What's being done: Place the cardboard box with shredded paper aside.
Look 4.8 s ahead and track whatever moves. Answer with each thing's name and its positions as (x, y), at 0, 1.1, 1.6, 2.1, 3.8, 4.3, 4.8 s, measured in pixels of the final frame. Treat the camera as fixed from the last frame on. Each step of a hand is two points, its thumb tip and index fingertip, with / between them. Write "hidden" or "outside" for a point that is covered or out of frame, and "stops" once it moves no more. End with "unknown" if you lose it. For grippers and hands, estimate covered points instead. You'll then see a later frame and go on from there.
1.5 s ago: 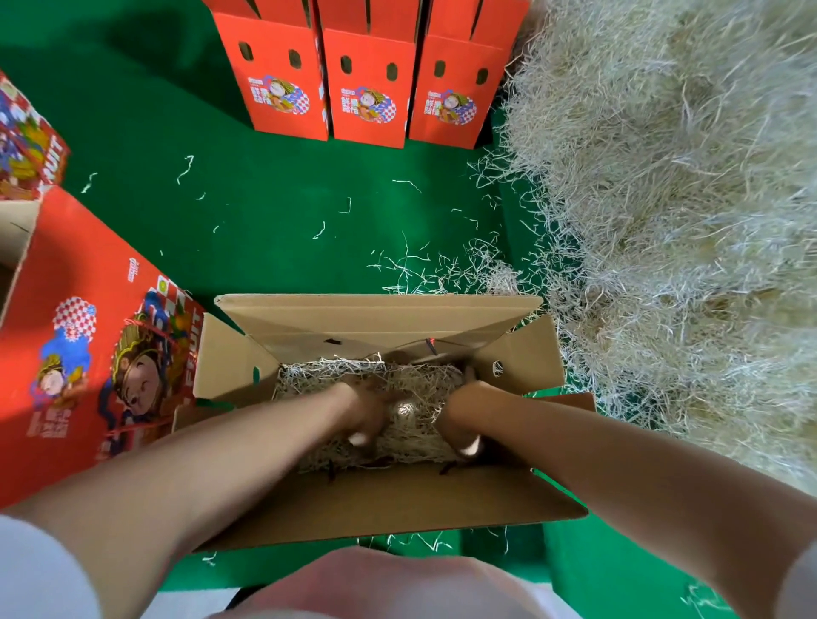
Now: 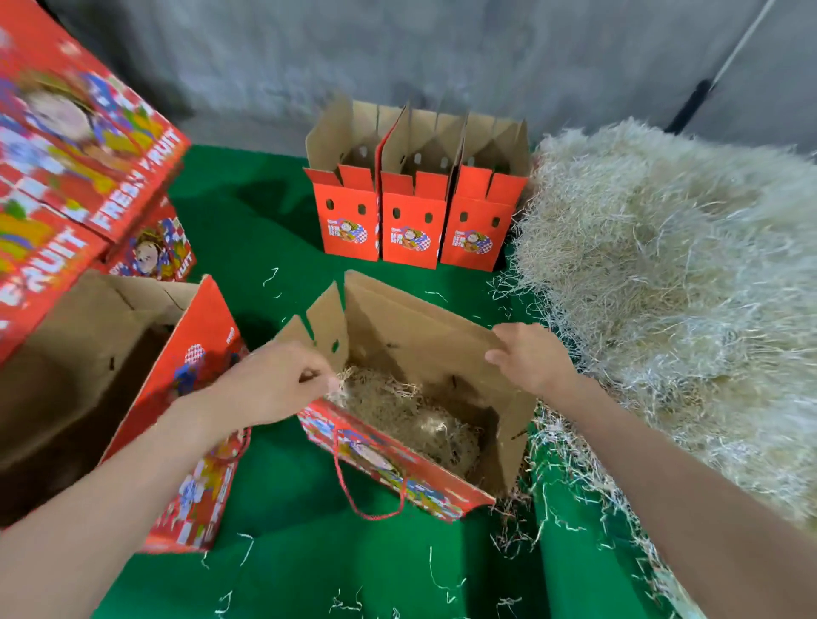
red cardboard fruit box: (408, 408) (310, 292) (243, 193) hidden (298, 165) stops
red cardboard fruit box: (83, 115) (83, 115) (83, 115) (83, 115) hidden outside (313, 148)
left hand: (335, 378)/(338, 382) (271, 270)/(257, 250) (222, 265)/(202, 230) unknown
right hand: (485, 348)/(503, 352) (376, 281)/(365, 260) (283, 183)/(293, 175) unknown

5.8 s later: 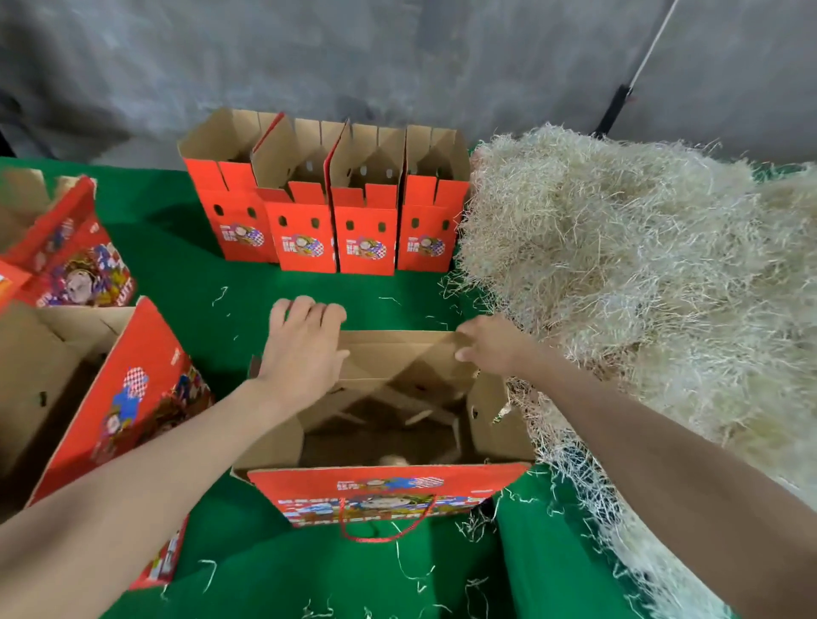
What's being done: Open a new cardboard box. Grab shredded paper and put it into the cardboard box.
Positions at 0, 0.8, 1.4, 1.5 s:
red cardboard fruit box: (389, 428) (407, 426) (407, 426) hidden
left hand: (343, 359)/(335, 321) (530, 361)/(536, 327) (649, 321)/(578, 227) (666, 314)/(593, 213)
right hand: (457, 348)/(462, 345) (609, 336)/(615, 299) (661, 241)/(653, 234) (659, 249)/(660, 250)

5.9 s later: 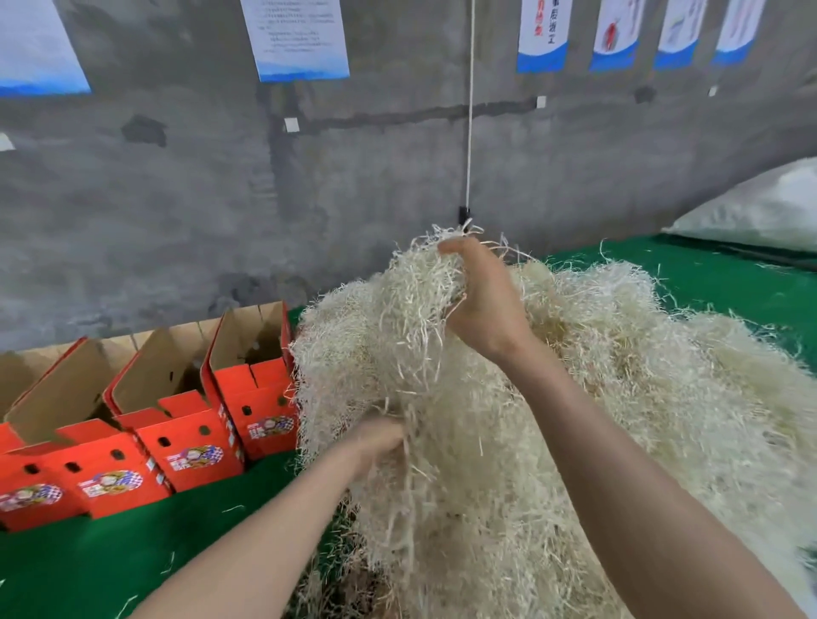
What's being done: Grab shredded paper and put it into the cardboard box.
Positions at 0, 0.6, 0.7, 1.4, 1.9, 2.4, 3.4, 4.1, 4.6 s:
clump of shredded paper: (415, 325) (343, 345) (343, 346) (313, 336) (340, 342) (355, 354) (354, 340) outside outside
left hand: (418, 435)/(424, 437) (352, 393)/(366, 377) (329, 368)/(347, 365) (343, 352)/(361, 362) (358, 366)/(364, 368) (341, 397)/(357, 401) (320, 399)/(316, 381) outside outside
right hand: (460, 310)/(442, 247) (392, 348)/(364, 276) (423, 322)/(435, 235) (341, 455)/(380, 324) (512, 404)/(510, 348) (429, 414)/(424, 395) (425, 364)/(407, 271) (52, 564)/(63, 523) outside

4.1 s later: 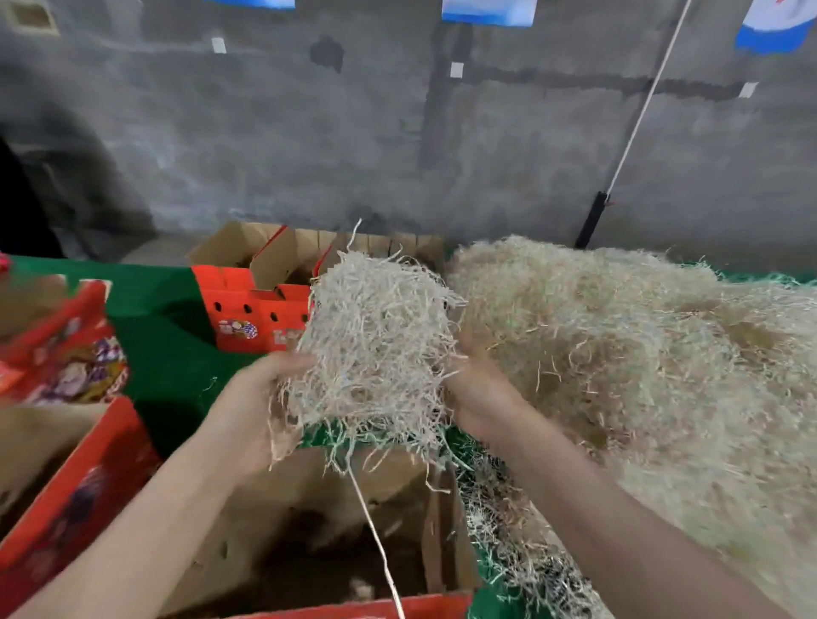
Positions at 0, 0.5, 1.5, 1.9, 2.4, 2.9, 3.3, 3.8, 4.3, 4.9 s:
clump of shredded paper: (377, 347) (288, 471) (308, 529) (329, 509) (336, 523) (344, 533) (319, 513) (333, 499) (334, 510) (345, 511)
left hand: (314, 365)/(336, 353) (274, 500)/(281, 457) (296, 482)/(305, 475) (280, 484)/(254, 451) (284, 499)/(266, 447) (273, 550)/(306, 488) (312, 497)/(316, 456) (249, 510)/(258, 450) (313, 521)/(317, 460) (273, 532)/(274, 494)
right hand: (405, 351)/(408, 330) (294, 486)/(315, 440) (352, 515)/(328, 480) (417, 474)/(419, 452) (418, 485)/(417, 453) (383, 512)/(376, 463) (315, 530)/(349, 455) (394, 500)/(422, 437) (334, 508)/(362, 443) (365, 499)/(404, 431)

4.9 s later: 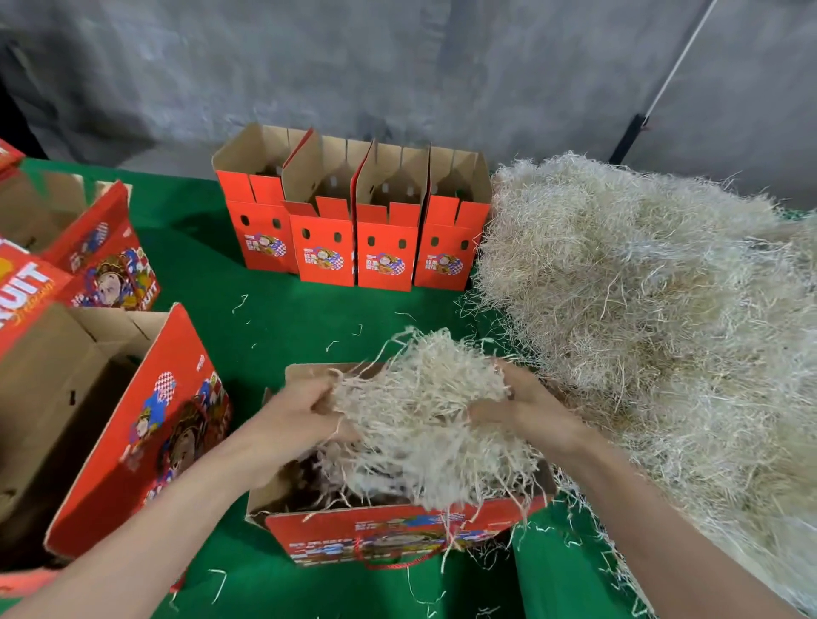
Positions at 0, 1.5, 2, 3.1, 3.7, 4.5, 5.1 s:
clump of shredded paper: (428, 421) (409, 444) (405, 446) (382, 452) (369, 467) (387, 475) (385, 471)
left hand: (361, 438)/(355, 404) (383, 461)/(390, 418) (370, 448)/(377, 444) (327, 484)/(350, 486) (316, 437)/(318, 447) (349, 516)/(354, 505) (334, 519)/(333, 517)
right hand: (453, 411)/(477, 351) (432, 445)/(419, 406) (458, 442)/(453, 443) (428, 468)/(426, 461) (363, 487)/(335, 489) (464, 516)/(457, 517) (435, 499)/(415, 492)

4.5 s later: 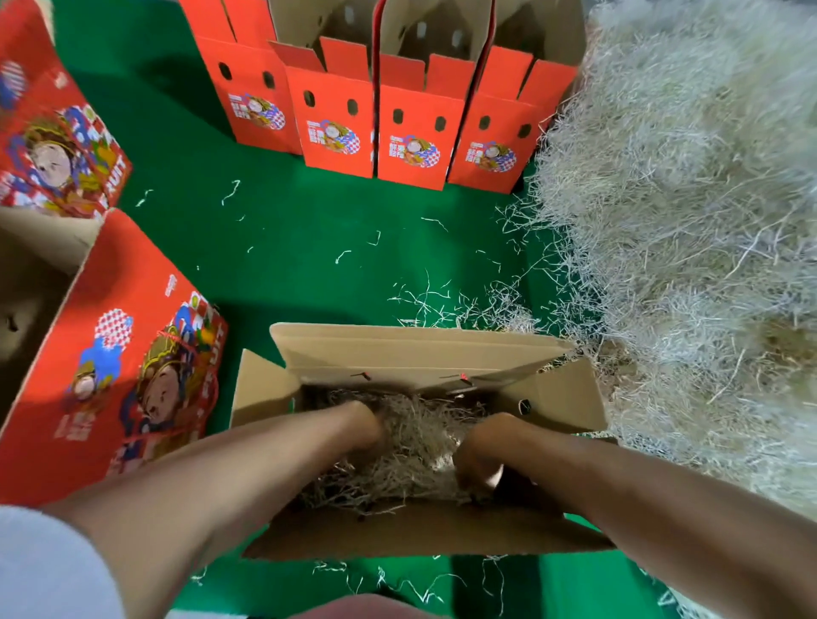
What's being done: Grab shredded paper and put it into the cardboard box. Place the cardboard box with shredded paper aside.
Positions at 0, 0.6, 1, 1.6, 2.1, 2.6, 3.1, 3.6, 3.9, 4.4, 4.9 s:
red cardboard fruit box: (419, 440) (419, 440) (419, 440) (419, 440) (419, 440) (419, 440) (419, 440) (419, 440) (426, 434) (415, 336) (430, 310)
clump of shredded paper: (402, 449) (401, 452) (394, 453) (393, 446) (394, 447) (401, 445) (408, 452) (482, 587) stops
left hand: (357, 461)/(363, 445) (340, 475)/(339, 465) (329, 465)/(333, 453) (341, 419)/(356, 408) (321, 464)/(333, 439) (322, 474)/(349, 462) (360, 482)/(375, 473) (402, 429)/(384, 428) (411, 441)/(390, 445) (363, 344)/(335, 282) (376, 310)/(413, 292)
right hand: (485, 480)/(476, 474) (453, 456)/(430, 439) (432, 452)/(396, 433) (392, 473)/(391, 469) (443, 442)/(428, 433) (485, 486)/(486, 480) (488, 476)/(482, 464) (496, 374)/(478, 360) (496, 315)/(500, 304) (465, 330)/(507, 249) (464, 355)/(465, 339)

